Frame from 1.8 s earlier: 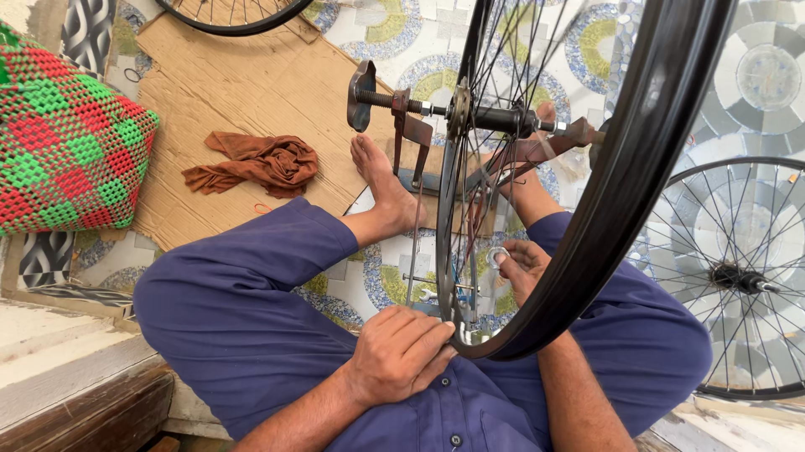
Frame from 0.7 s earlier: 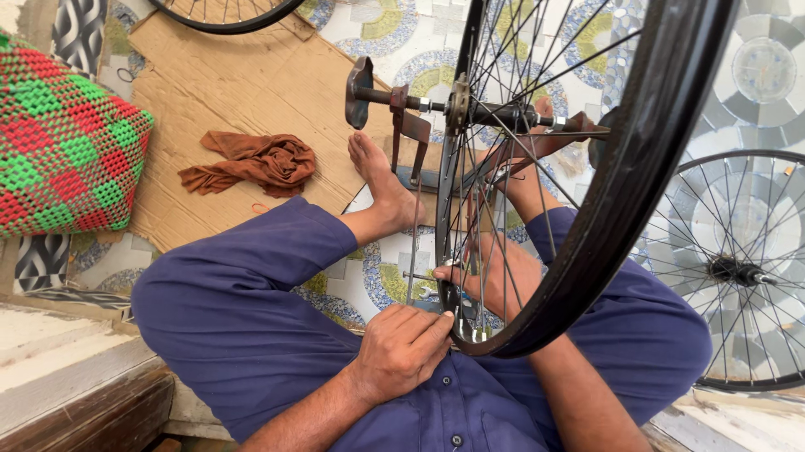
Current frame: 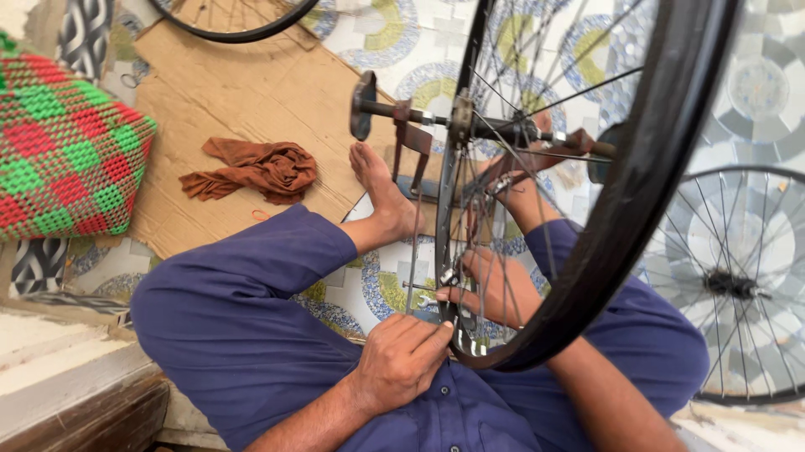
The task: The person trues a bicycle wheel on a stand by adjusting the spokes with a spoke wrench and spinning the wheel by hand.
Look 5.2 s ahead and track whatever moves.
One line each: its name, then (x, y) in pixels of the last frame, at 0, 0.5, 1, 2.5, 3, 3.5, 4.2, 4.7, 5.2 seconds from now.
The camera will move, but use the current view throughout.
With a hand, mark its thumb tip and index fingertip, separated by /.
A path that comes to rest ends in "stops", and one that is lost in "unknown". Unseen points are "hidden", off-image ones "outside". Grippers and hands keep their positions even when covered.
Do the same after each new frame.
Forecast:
black spoked bicycle wheel: (499, 129) (530, 114) (528, 113) (506, 119) (504, 120) (500, 124) (504, 121) (513, 120) (505, 122)
round silver spoke wrench: (450, 281) (499, 263) (478, 265) (458, 251) (458, 264) (455, 271) (454, 267) (486, 250) (499, 254)
left hand: (446, 350)/(449, 326) (460, 230)/(468, 213) (472, 241)/(474, 232) (446, 249)/(442, 242) (474, 355)/(469, 324) (481, 358)/(470, 328) (473, 356)/(469, 327) (497, 361)/(485, 332) (452, 342)/(453, 310)
right hand: (441, 292)/(468, 272) (497, 272)/(492, 250) (480, 273)/(482, 257) (459, 266)/(457, 250) (450, 275)/(463, 262) (446, 284)/(452, 270) (453, 282)/(452, 265) (489, 254)/(491, 238) (499, 253)/(504, 241)

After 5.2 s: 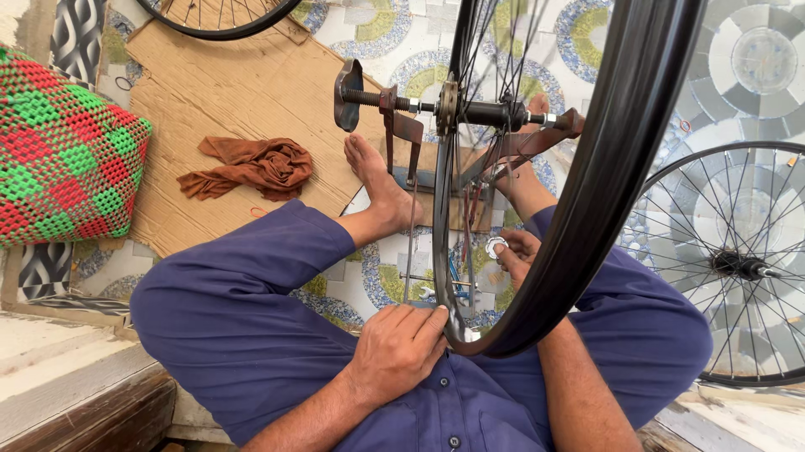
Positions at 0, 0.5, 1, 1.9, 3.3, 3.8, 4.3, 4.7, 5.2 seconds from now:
round silver spoke wrench: (496, 247) (496, 249) (496, 249) (457, 260) (457, 262) (501, 249) (496, 244) stops
left hand: (443, 342)/(443, 310) (442, 342)/(444, 312) (444, 341)/(445, 313) (448, 348)/(449, 319) (475, 372)/(451, 335) (434, 333)/(432, 307) (436, 340)/(432, 311) stops
right hand: (495, 246)/(501, 234) (496, 248)/(500, 236) (495, 247)/(500, 236) (458, 262)/(456, 244) (448, 266)/(456, 245) (501, 242)/(509, 229) (487, 243)/(498, 232) (483, 245)/(495, 231) (479, 245)/(496, 229)

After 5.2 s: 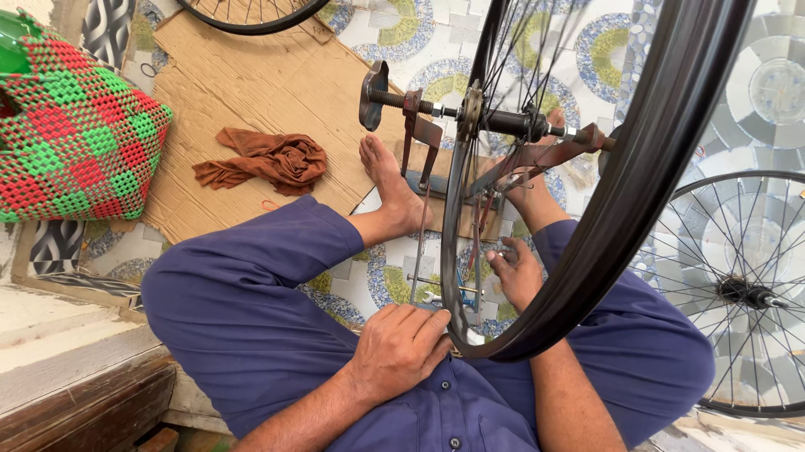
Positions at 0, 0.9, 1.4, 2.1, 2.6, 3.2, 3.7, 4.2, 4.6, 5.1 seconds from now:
black spoked bicycle wheel: (509, 124) (530, 133) (532, 131) (532, 131) (543, 134) (516, 132) (527, 143) (509, 192) (536, 174) (528, 169)
round silver spoke wrench: (501, 255) hidden hidden hidden (500, 279) stops
left hand: (447, 344)/(446, 314) (441, 347)/(441, 320) (420, 277)/(418, 271) (422, 270)/(420, 260) (504, 166)/(509, 128) (407, 286)/(403, 267) (414, 307)/(406, 284) (478, 396)/(450, 336) (490, 384)/(472, 356) (474, 382)/(467, 373)
right hand: (490, 254)/(507, 240) (476, 263)/(481, 246) (490, 290)/(484, 293) (497, 298)/(494, 290) (463, 326)/(484, 263) (457, 319)/(476, 267) (445, 329)/(476, 263) (471, 380)/(501, 324) outside/(797, 451) (658, 434)/(773, 334)

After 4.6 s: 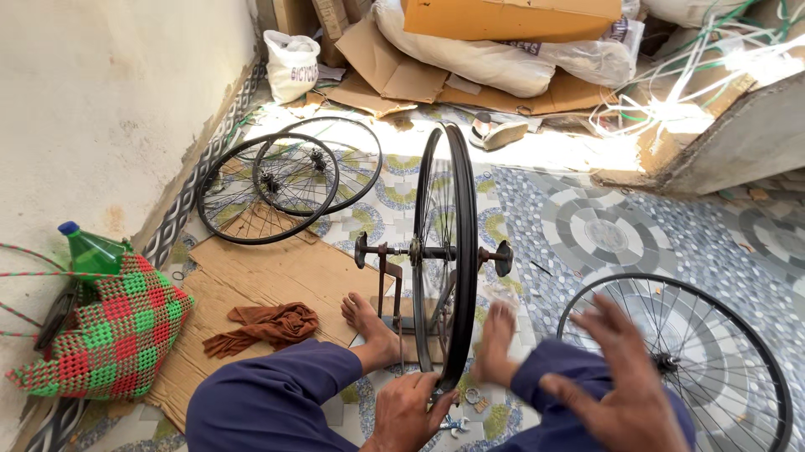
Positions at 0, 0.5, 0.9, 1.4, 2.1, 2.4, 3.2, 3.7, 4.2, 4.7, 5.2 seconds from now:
black spoked bicycle wheel: (443, 254) (432, 244) (440, 238) (430, 237) (437, 245) (432, 229) (428, 238) stops
truing stand clamp screw with dark knob: (503, 259) (503, 259) (503, 259) (503, 259) (503, 259) (503, 259) (490, 256) (490, 241) (495, 239) (492, 238) (496, 245)
left hand: (453, 396)/(437, 380) (437, 381)/(431, 377) (424, 386)/(408, 352) (385, 236)/(379, 215) (384, 245)/(392, 235) (385, 242)/(391, 232) (387, 226)/(372, 225) (386, 218)/(371, 218) (387, 213)/(372, 214) stops
right hand: (551, 387)/(579, 322) (498, 311)/(514, 252) (496, 268)/(509, 223) (466, 352)/(461, 340) (450, 375)/(451, 351) (451, 360)/(460, 326) (474, 236)/(482, 250) (476, 225)/(485, 229) (479, 220)/(489, 228) (478, 213)/(491, 219) (470, 216)/(488, 225)

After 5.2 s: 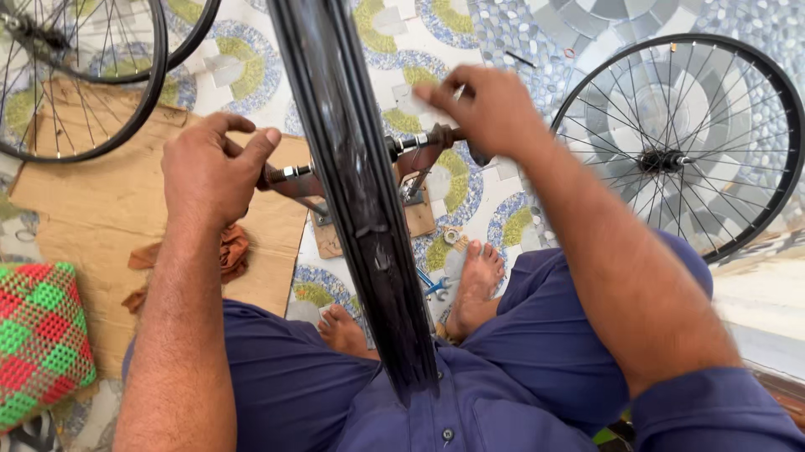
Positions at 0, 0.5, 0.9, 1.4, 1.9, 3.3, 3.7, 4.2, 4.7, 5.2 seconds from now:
truing stand clamp screw with dark knob: (473, 128) (472, 129) (463, 111) (453, 114) (468, 134) (472, 142) (473, 137) (467, 133) stops
left hand: (271, 131)/(249, 129) (274, 131)/(251, 132) (272, 128)/(249, 128) (275, 133)/(250, 131) (273, 142)/(254, 145) (256, 135)/(238, 134) (269, 126)/(236, 122) (289, 72)/(296, 72) (316, 94)/(296, 73) (305, 103)/(301, 77)
right hand: (420, 91)/(452, 87) (421, 84)/(452, 88) (425, 92)/(447, 79) (435, 90)/(454, 67) (451, 104)/(454, 94) (468, 90)/(453, 118) (480, 97)/(451, 105) (481, 116)/(459, 103) (489, 98)/(469, 83) (490, 124)/(476, 85)

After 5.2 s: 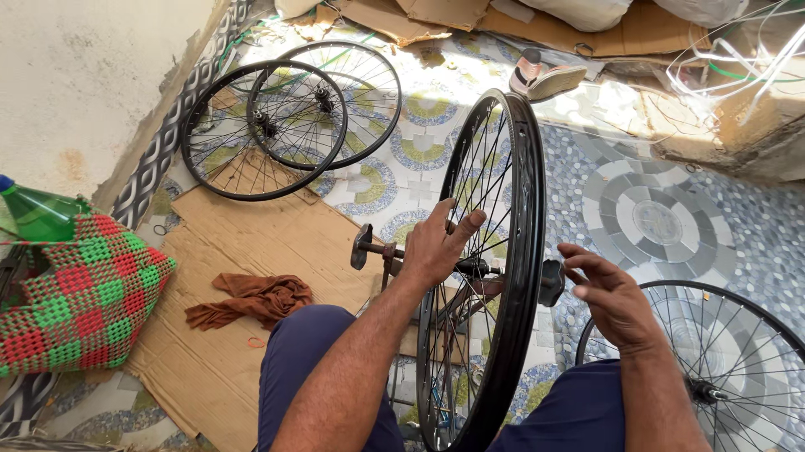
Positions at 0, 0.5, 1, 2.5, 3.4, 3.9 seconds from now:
truing stand clamp screw with dark knob: (550, 282) (550, 287) (549, 287) (587, 279) (554, 296) (554, 296)
left hand: (475, 219)/(451, 204) (477, 222)/(450, 207) (479, 226)/(452, 206) (488, 227)/(466, 197) (487, 221)/(460, 238) (477, 214)/(455, 226)
right hand: (575, 284)/(566, 256) (568, 274)/(560, 256) (570, 281)/(566, 252) (578, 280)/(581, 264) (442, 428)/(445, 367) (449, 393)/(460, 361)

